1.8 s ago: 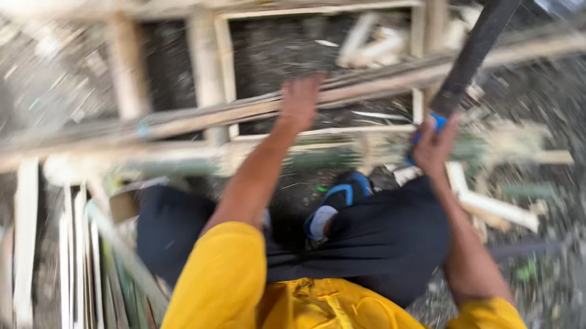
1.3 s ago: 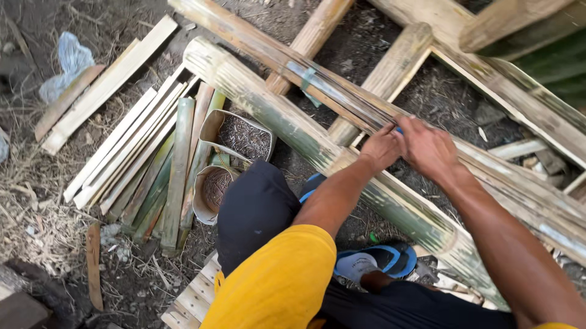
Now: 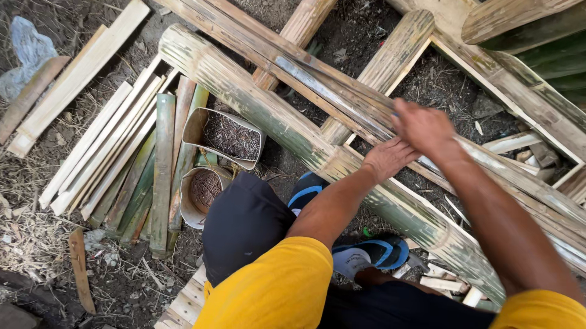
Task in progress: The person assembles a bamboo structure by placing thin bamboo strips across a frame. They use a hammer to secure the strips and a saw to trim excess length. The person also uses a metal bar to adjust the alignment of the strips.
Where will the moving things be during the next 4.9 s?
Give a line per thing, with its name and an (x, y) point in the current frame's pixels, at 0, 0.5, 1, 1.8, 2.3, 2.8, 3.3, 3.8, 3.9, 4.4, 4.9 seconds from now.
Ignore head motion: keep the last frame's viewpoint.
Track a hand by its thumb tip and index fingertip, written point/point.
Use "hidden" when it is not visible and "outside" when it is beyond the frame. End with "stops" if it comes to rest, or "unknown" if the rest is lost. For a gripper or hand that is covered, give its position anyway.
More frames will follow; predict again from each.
machete with blue handle: hidden (558, 224) (483, 328) outside outside stops
bundle of long bamboo strips: (394, 133) (377, 131) (405, 152) (405, 152) (405, 152) (439, 199) (464, 225) (556, 206) outside outside outside
left hand: (394, 163)/(422, 150) (393, 144)/(408, 128) (406, 150)/(411, 124) (414, 83)/(412, 17) (464, 121)/(503, 66) (419, 193)/(464, 161) (408, 200)/(453, 175) (452, 146)/(500, 107) (466, 127)/(522, 90) (460, 145)/(495, 124) (442, 138)/(463, 141)
right hand: (392, 117)/(401, 112) (546, 267)/(559, 282) (433, 313)/(430, 321) (508, 237)/(527, 242) (500, 246)/(507, 243) (517, 262)/(548, 266) (504, 230)/(508, 226) (507, 224)/(551, 214) (515, 207)/(561, 198) (522, 208)/(517, 207) (525, 207)/(552, 205)

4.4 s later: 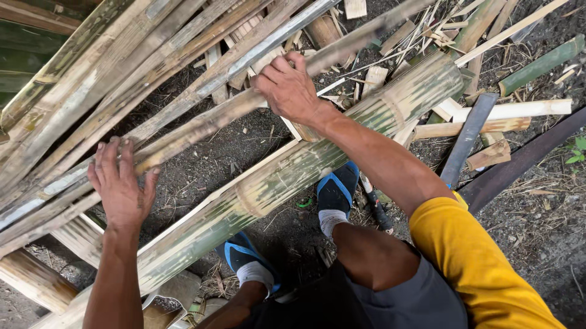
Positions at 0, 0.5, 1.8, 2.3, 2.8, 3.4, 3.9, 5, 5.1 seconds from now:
machete with blue handle: (467, 142) (467, 142) (467, 142) (467, 142) (467, 142) (458, 155) (474, 155) (423, 125) (530, 145)
narrow bamboo strip with dark node: hidden (213, 137) (217, 142) (223, 157) (220, 162) (290, 169) (310, 159) (296, 159) (295, 159)
left hand: (160, 171)/(129, 141) (160, 179)/(160, 161) (177, 182)/(170, 160) (168, 197)/(178, 177) (186, 196)/(180, 180) (275, 179)/(276, 163) (303, 168)/(299, 153) (281, 168)/(273, 158) (278, 171)/(271, 167)
right hand: (253, 85)/(257, 84) (247, 89)/(241, 60) (229, 112)/(220, 94) (218, 107)/(211, 93) (217, 126)/(223, 112) (428, 183)/(453, 184) (448, 186)/(453, 186) (430, 161)/(446, 155) (484, 148)/(491, 148)

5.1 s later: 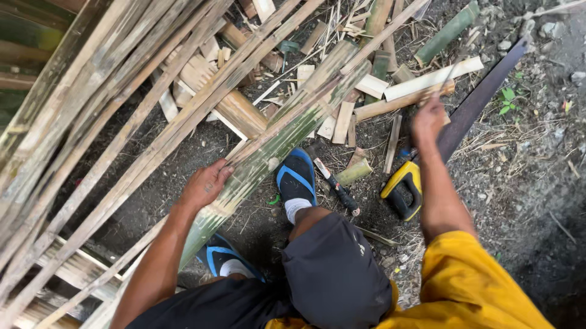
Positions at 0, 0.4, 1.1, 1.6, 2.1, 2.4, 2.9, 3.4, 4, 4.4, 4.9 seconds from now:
machete with blue handle: (447, 80) (429, 82) (398, 84) stops
bundle of long bamboo strips: (101, 91) (101, 91) (101, 91) (101, 91) (101, 91) (101, 91) (101, 91) (60, 93) (174, 154) (193, 152) (193, 152)
narrow bamboo strip with dark node: (238, 155) (234, 158) (185, 161) (174, 154) (172, 161) (167, 151) (139, 134) hidden hidden hidden hidden
brown bamboo strip with black spots: hidden hidden hidden hidden hidden hidden hidden hidden hidden (57, 125) (73, 109)
left hand: (230, 171)/(226, 170) (229, 171)/(222, 167) (155, 203)/(148, 205) (127, 195)/(120, 187) (119, 185)/(120, 180) (113, 200)/(112, 195) (103, 189)/(84, 177) (56, 171)/(25, 157) (120, 223)/(107, 216) (54, 197)/(43, 193) (72, 187)/(53, 178)
right hand: (408, 96)/(420, 95) (399, 93)/(407, 92) (343, 82)/(357, 60) (196, 119)/(199, 107) (202, 141)/(204, 124) (205, 114)/(206, 94) (199, 69)/(186, 60) (150, 29)/(126, 4) (220, 97)/(185, 71) (185, 52)/(167, 47) (224, 107)/(220, 90)

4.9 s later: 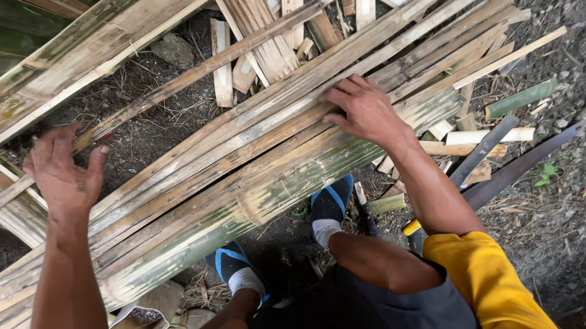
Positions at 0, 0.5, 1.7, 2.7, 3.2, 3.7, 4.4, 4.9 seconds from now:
brown bamboo strip with black spots: (188, 79) (155, 99) (155, 99) (188, 79) (172, 93) stops
weathered tan bamboo strip: hidden (252, 145) (160, 74) (176, 66) (167, 79) stops
slim yellowish bamboo strip: hidden hidden hidden (221, 116) (233, 115) (222, 110) (234, 106) (234, 106)
left hand: (104, 150)/(83, 133) (173, 209)/(169, 192) (70, 138)/(64, 132) (86, 123)/(89, 118) (157, 166)/(150, 157) (145, 164)/(138, 164) (174, 198)/(161, 183) (153, 198)/(150, 191)
right hand: (326, 120)/(329, 100) (344, 92)/(345, 91) (238, 36)/(242, 9) (240, 31)/(250, 5) (287, 112)/(291, 88) (281, 125)/(287, 101) (278, 129)/(287, 107) (280, 127)/(295, 110)

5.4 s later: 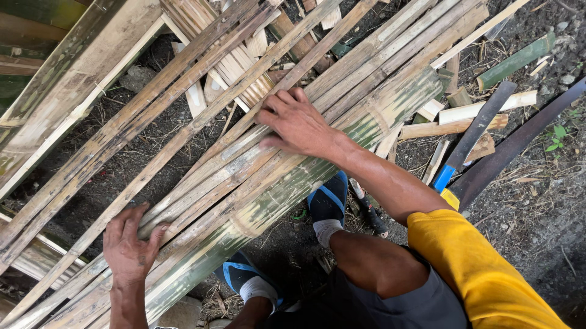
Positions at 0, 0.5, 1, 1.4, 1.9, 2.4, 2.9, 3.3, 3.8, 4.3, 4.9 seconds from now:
brown bamboo strip with black spots: (142, 121) (142, 121) (142, 121) (142, 121) (142, 121) (142, 121) (142, 121) (142, 121) (142, 121) (142, 121) (116, 126)
weathered tan bamboo strip: (134, 109) (134, 109) (134, 109) (134, 109) (134, 109) (134, 109) (134, 109) (134, 109) (134, 109) (134, 109) (105, 114)
rough grey-brown bamboo strip: hidden (232, 135) (232, 131) (230, 131) (226, 124) (219, 130) stops
wide pale bamboo strip: hidden hidden hidden hidden hidden hidden hidden (239, 196) (167, 161) (133, 149) (116, 135)
left hand: (164, 225)/(146, 209) (164, 224)/(142, 208) (154, 219)/(139, 202) (154, 218)/(139, 203) (137, 212)/(135, 207) (141, 211)/(132, 205) (160, 222)/(134, 207) (170, 232)/(156, 217) (84, 267)/(63, 247) (66, 229)/(48, 213) (53, 203)/(11, 192)
right hand: (258, 145)/(264, 122) (250, 132)/(260, 120) (261, 138)/(263, 127) (250, 134)/(260, 122) (272, 145)/(260, 136) (266, 146)/(266, 134) (267, 148)/(279, 139) (282, 156)/(289, 135) (249, 100)/(246, 67) (194, 106)/(180, 92) (183, 80)/(159, 43)

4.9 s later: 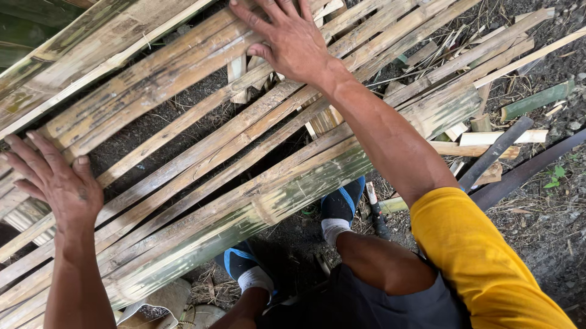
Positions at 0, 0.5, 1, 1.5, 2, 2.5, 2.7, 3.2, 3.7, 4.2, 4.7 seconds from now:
long tan bamboo strip: hidden hidden (251, 158) (239, 178) (233, 164) (156, 104) (156, 108) (163, 102) stops
left hand: (81, 154)/(35, 132) (137, 176)/(118, 155) (160, 201)/(148, 182) (172, 223)/(169, 213) (144, 219)/(138, 212) (40, 199)/(34, 181) (52, 201)/(44, 188) (77, 204)/(75, 196) (41, 229)/(42, 223) (44, 225)/(42, 221) (102, 222)/(87, 215)
right hand: (245, 52)/(232, 7) (296, 102)/(300, 68) (295, 130)/(309, 120) (299, 119)/(299, 101) (308, 111)/(312, 100) (262, 58)/(266, 31) (266, 60)/(266, 38) (270, 60)/(273, 42) (289, 61)/(292, 35) (299, 55)/(300, 33) (305, 116)/(308, 103)

